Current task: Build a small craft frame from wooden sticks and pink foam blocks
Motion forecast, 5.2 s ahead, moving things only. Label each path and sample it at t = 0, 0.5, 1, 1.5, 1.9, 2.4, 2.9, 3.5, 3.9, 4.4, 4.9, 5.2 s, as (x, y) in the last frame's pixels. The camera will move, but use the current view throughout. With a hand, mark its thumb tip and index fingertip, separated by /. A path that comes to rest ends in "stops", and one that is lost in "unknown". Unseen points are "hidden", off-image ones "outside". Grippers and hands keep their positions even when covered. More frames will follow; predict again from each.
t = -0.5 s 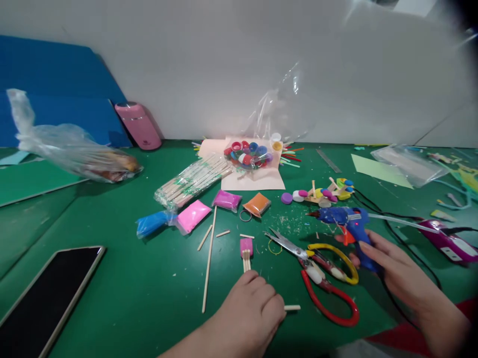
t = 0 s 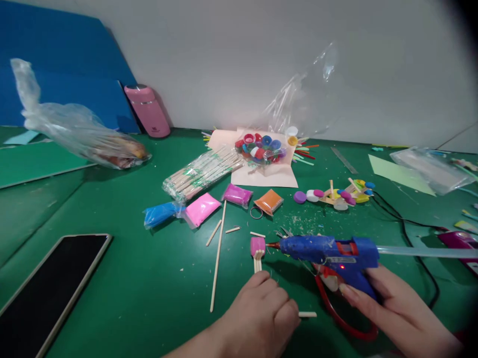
blue hot glue gun: (342, 255) (334, 258) (328, 258) (338, 259) (328, 259) (331, 258) (335, 260) (340, 259) (334, 259) (334, 258) (339, 258) (333, 256)
short wooden stick: (301, 314) (298, 307) stops
right hand: (341, 287)/(327, 269) (338, 297)/(323, 271) (334, 294)/(317, 272) (342, 298)/(327, 278) (333, 294)/(318, 275) (334, 292)/(319, 273) (339, 299)/(323, 278) (344, 301)/(330, 281) (338, 297)/(323, 276) (339, 295)/(323, 274) (342, 297)/(326, 275) (338, 292)/(324, 272)

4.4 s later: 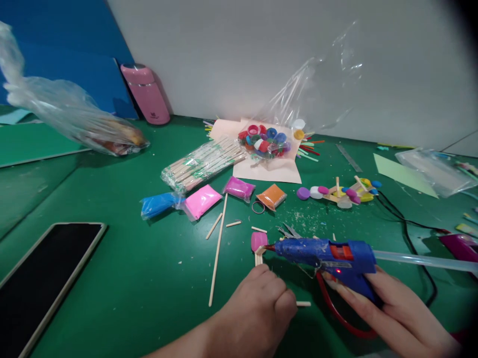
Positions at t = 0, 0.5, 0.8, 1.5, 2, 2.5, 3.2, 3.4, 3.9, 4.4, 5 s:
blue hot glue gun: (340, 257) (344, 257) (339, 255) (337, 221) (364, 228) (352, 244) (345, 223) (346, 225) (352, 226) stops
short wooden stick: (298, 304) (298, 304) (298, 303) (298, 293) (247, 223) (249, 226) (254, 228) (263, 233) (267, 241) (266, 245) (266, 245)
right hand: (342, 294)/(325, 272) (344, 296)/(329, 273) (341, 291)/(327, 270) (350, 239)/(345, 231) (358, 254)/(357, 240) (348, 276)/(341, 262) (357, 238)/(355, 233) (352, 238)/(351, 227) (284, 237)/(277, 242) (280, 242)/(275, 249) (281, 242)/(275, 249)

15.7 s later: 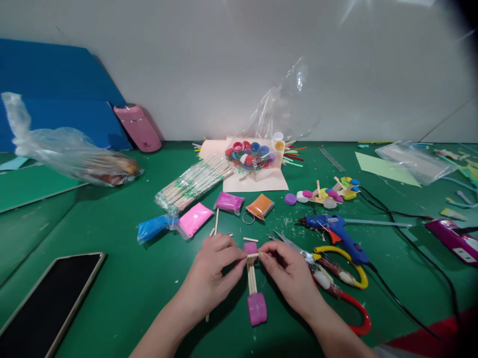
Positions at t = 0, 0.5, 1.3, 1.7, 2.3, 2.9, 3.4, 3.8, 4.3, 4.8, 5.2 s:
left hand: (244, 258)/(251, 262) (243, 257)/(251, 261) (251, 259)/(259, 256) (255, 257)/(262, 258) (255, 257)/(259, 264) (255, 258)/(261, 264) (248, 254)/(254, 258) (251, 256)/(258, 260) (249, 253)/(255, 259) (249, 254)/(255, 261) (249, 255)/(254, 264)

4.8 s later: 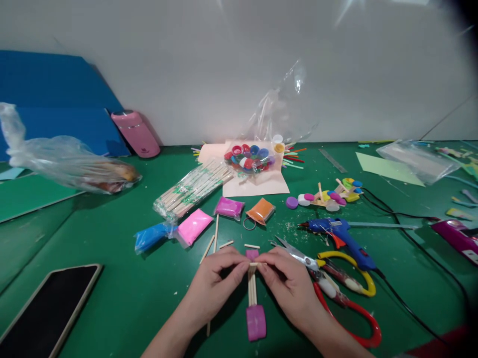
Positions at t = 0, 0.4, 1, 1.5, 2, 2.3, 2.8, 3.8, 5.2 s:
short wooden stick: (207, 250) (207, 250) (207, 250) (207, 250) (207, 250) (207, 248) (206, 246) (258, 306) (251, 272)
left hand: (251, 264)/(257, 271) (251, 265)/(256, 274) (242, 259)/(249, 257) (216, 282)/(216, 287) (201, 259)/(198, 266) (213, 249)/(209, 255) (200, 250)/(199, 256) (255, 312)/(260, 321) (250, 277)/(262, 272)
right hand: (262, 266)/(251, 265) (263, 266)/(251, 266) (267, 267)/(258, 251) (297, 256)/(292, 247) (318, 272)/(313, 263) (319, 283)/(313, 272) (311, 292)/(303, 281) (268, 301)/(256, 299) (268, 273)/(259, 269)

